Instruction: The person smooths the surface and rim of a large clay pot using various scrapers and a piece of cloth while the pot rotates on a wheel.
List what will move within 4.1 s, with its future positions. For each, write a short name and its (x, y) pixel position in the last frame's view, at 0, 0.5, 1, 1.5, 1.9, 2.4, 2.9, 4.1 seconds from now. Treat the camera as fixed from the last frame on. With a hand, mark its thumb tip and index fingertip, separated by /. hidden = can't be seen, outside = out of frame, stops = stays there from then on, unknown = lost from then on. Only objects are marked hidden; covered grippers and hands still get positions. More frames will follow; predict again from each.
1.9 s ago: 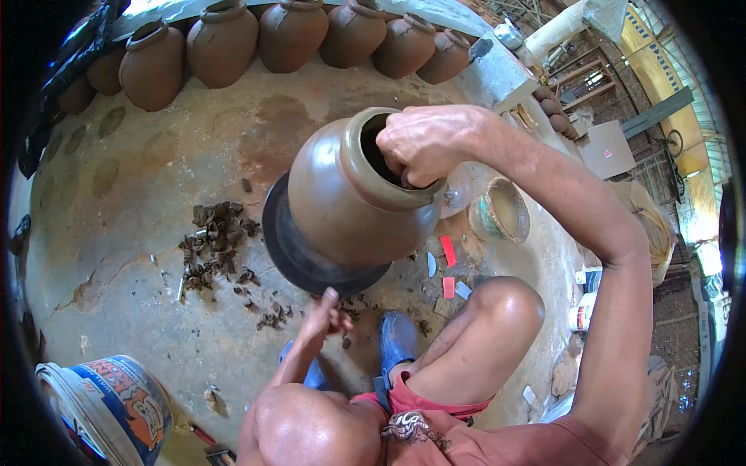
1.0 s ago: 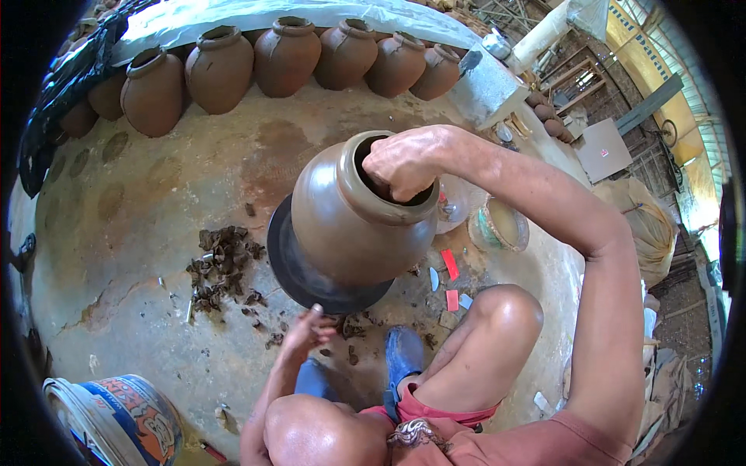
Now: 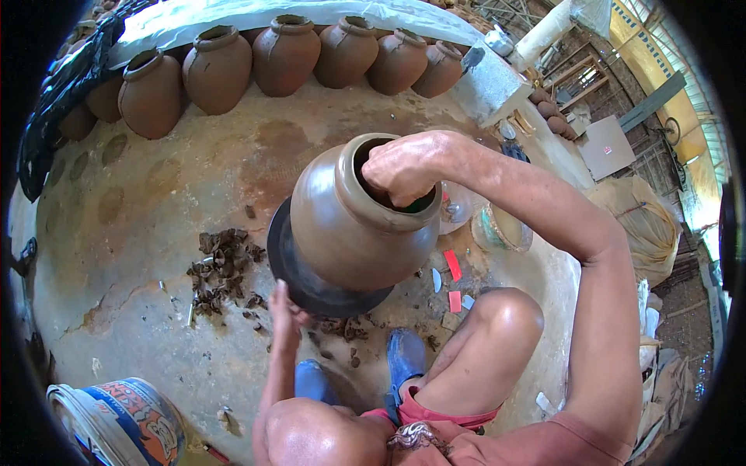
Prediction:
large glossy clay pot: (365, 211) (368, 211) (357, 209) (360, 211) (356, 212) (355, 212) (353, 213) (349, 217)
green plastic scraper: (417, 205) (423, 209) (412, 203) (414, 208) (408, 204) (412, 210) (405, 204) (393, 209)
left hand: (283, 284)/(293, 288) (266, 273)/(274, 278) (284, 285)/(291, 288) (308, 300)/(317, 307) (303, 302)/(317, 311) (320, 303)/(326, 312) (323, 307)/(328, 318) (328, 316)/(335, 327)
right hand: (401, 195)/(398, 190) (402, 199)/(400, 194) (393, 200)/(391, 196) (394, 204)/(389, 200) (397, 200)/(392, 195) (396, 208)/(389, 202) (389, 199)/(385, 196) (378, 199)/(378, 199)

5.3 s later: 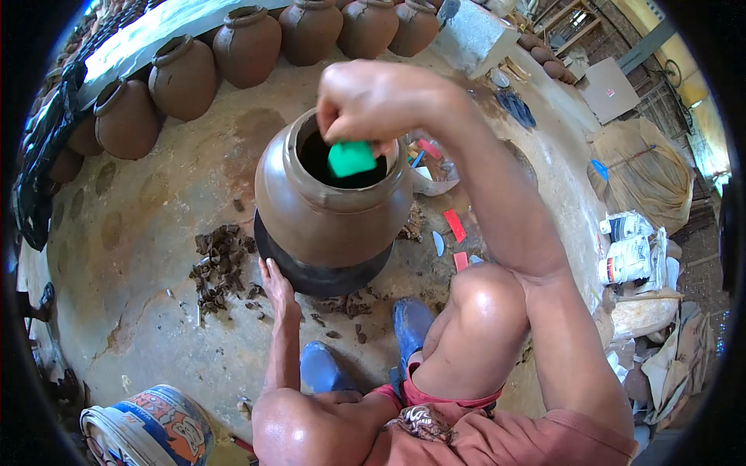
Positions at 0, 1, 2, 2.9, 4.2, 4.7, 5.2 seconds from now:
large glossy clay pot: (333, 189) (247, 201) (236, 210) (295, 229) (312, 216) (307, 215) (315, 210)
black pottery wheel: (321, 270) (330, 250) (325, 252) hidden hidden hidden hidden
green plastic scraper: (351, 158) (458, 249) (456, 252) (456, 252) (456, 252) (456, 252) hidden
pale blue rectangular scraper: (476, 260) hidden (483, 260) hidden (426, 102) (428, 118) (436, 127)
left hand: (271, 258)/(264, 257) (238, 264)/(237, 260) (233, 276)/(232, 269) (252, 266)/(248, 264) (268, 273)/(267, 267) (264, 275)/(267, 275) (273, 270)/(276, 271)
right hand: (347, 130)/(351, 138) (465, 251)/(462, 245) (481, 270)/(483, 265) (440, 162)/(441, 165) (419, 144)/(407, 125) (418, 157)/(404, 135) (426, 165)/(416, 143)

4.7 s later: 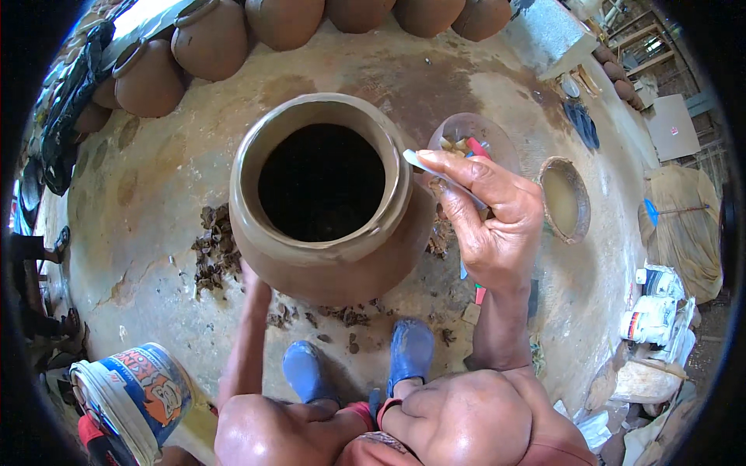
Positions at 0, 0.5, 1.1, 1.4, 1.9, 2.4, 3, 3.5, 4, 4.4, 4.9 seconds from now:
large glossy clay pot: (330, 199) (338, 198) (342, 206) (351, 203) (347, 204) (356, 206) (352, 199) (343, 195) (320, 186) stops
pale blue rectangular scraper: (437, 175) (453, 196) (440, 213) (448, 219) (432, 224) (433, 244) (428, 247) (438, 248) (443, 229) (440, 233) (441, 245)
left hand: (272, 258)/(278, 256) (279, 256)/(285, 255) (314, 293)/(324, 296) (276, 259)/(284, 253) (284, 275)/(290, 268) (291, 272)/(298, 269) (337, 307)/(347, 313) (312, 291)/(318, 293) (278, 267)/(284, 261) (305, 282)/(310, 282) (289, 268)/(295, 266)
right hand: (447, 186)/(429, 153) (455, 202)/(444, 170) (453, 220)/(432, 180) (458, 231)/(440, 186) (453, 237)/(427, 190) (457, 260)/(427, 207) (446, 257)/(424, 208) (445, 257)/(429, 210) (442, 239)/(437, 202) (439, 243)/(433, 207) (432, 256)/(439, 214)

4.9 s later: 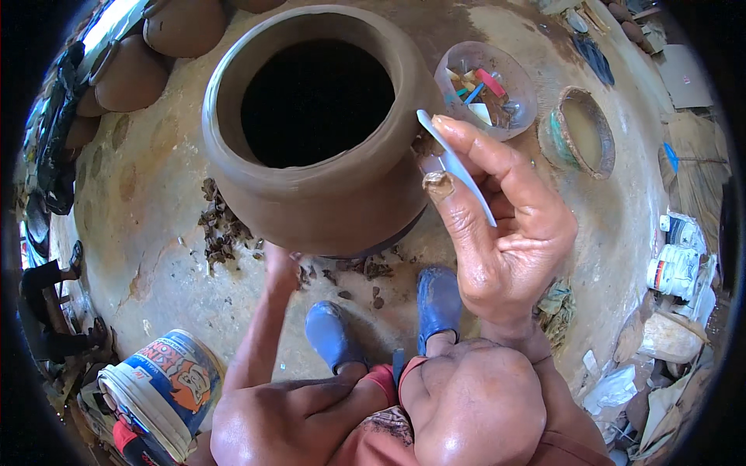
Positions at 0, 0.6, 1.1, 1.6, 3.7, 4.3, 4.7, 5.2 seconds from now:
large glossy clay pot: (321, 133) (348, 135) (367, 135) (372, 133) (335, 146) (332, 147) (335, 142) (341, 136)
black pottery wheel: (373, 250) (346, 249) (334, 246) (322, 237) (369, 249) (368, 247) (367, 248) (361, 248)
pale blue rectangular scraper: (456, 164) (436, 149) (452, 175) (446, 160) (473, 82) (453, 98) (471, 120) (456, 122)
left hand: (295, 227)/(302, 224) (292, 217)/(300, 221) (308, 233)/(320, 242) (340, 243)/(350, 251) (274, 190)/(276, 181) (318, 244)/(318, 238) (335, 247)/(341, 249) (342, 247)/(346, 245)
right hand: (446, 180)/(448, 124) (450, 166)/(426, 111) (468, 183)/(429, 124) (468, 168)/(427, 110) (462, 92)/(453, 64) (447, 101)/(434, 71) (459, 124)/(452, 89) (450, 129)/(444, 86)

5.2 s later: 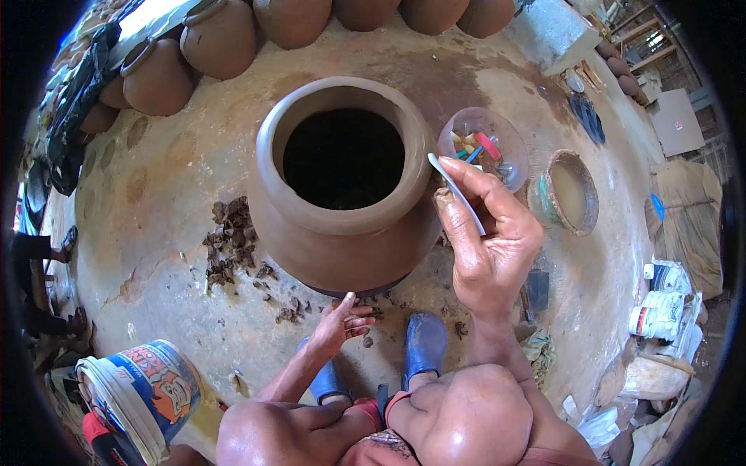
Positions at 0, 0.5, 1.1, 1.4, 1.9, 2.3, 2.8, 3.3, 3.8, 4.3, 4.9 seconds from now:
large glossy clay pot: (346, 185) (347, 183) (333, 178) (335, 178) (336, 182) (318, 185) (356, 184) (388, 172) (403, 171) (396, 177) (396, 173)
black pottery wheel: (353, 291) (352, 288) (352, 288) (357, 289) (357, 291) (391, 275) (359, 287) (335, 255) (336, 252) (326, 252) (328, 252)
pale blue rectangular scraper: (456, 192) (464, 195) (440, 205) (428, 220) (545, 201) (457, 230) (517, 190) (537, 67) (442, 94) hidden hidden
left hand: (337, 288)/(340, 287) (329, 283)/(335, 289) (285, 256)/(284, 255) (289, 254)/(286, 253) (293, 260)/(291, 256) (293, 266)/(285, 258) (291, 250)/(288, 243) (286, 199)/(290, 203) (295, 178)/(296, 184) (311, 257)/(313, 263) (348, 283)/(347, 282)
right hand: (451, 197)/(450, 163) (447, 211)/(452, 175) (432, 226)/(442, 189) (428, 237)/(436, 200) (546, 216)/(558, 191) (470, 230)/(473, 214) (515, 196)/(523, 201) (495, 92)/(534, 66) (394, 107)/(375, 100) (396, 136)/(391, 124) (409, 131)/(412, 121)

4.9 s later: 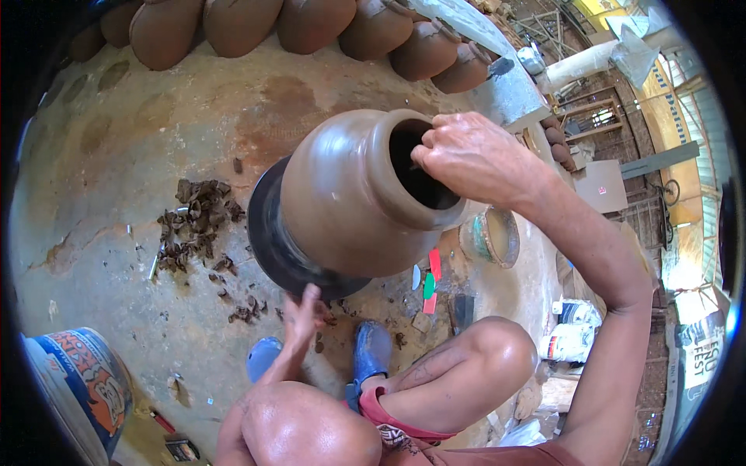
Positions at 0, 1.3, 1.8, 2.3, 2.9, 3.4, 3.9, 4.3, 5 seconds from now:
large glossy clay pot: (369, 193) (350, 189) (342, 188) (244, 177) (279, 188) (325, 182) (287, 200) (301, 189) (294, 190)
black pottery wheel: (291, 254) (296, 264) (295, 270) (304, 256) (312, 266) (312, 260) (276, 291) (297, 283) (293, 287)
pale blue rectangular scraper: hidden (397, 184) (459, 250) (378, 328) (371, 334) (371, 334) (371, 334) hidden hidden
left hand: (310, 286)/(302, 287) (249, 220)/(241, 217) (249, 226)/(239, 217) (205, 261)/(209, 251) (223, 236)/(216, 226) (258, 224)/(245, 218) (215, 280)/(216, 247) (238, 216)/(241, 217) (244, 246)/(237, 247)
right hand: (438, 163)/(438, 157) (434, 180)/(425, 171) (472, 248)/(470, 238) (413, 322)/(408, 317) (500, 227)/(502, 220) (462, 211)/(462, 207) (435, 246)/(431, 236) (454, 237)/(444, 196) (433, 255)/(424, 205)

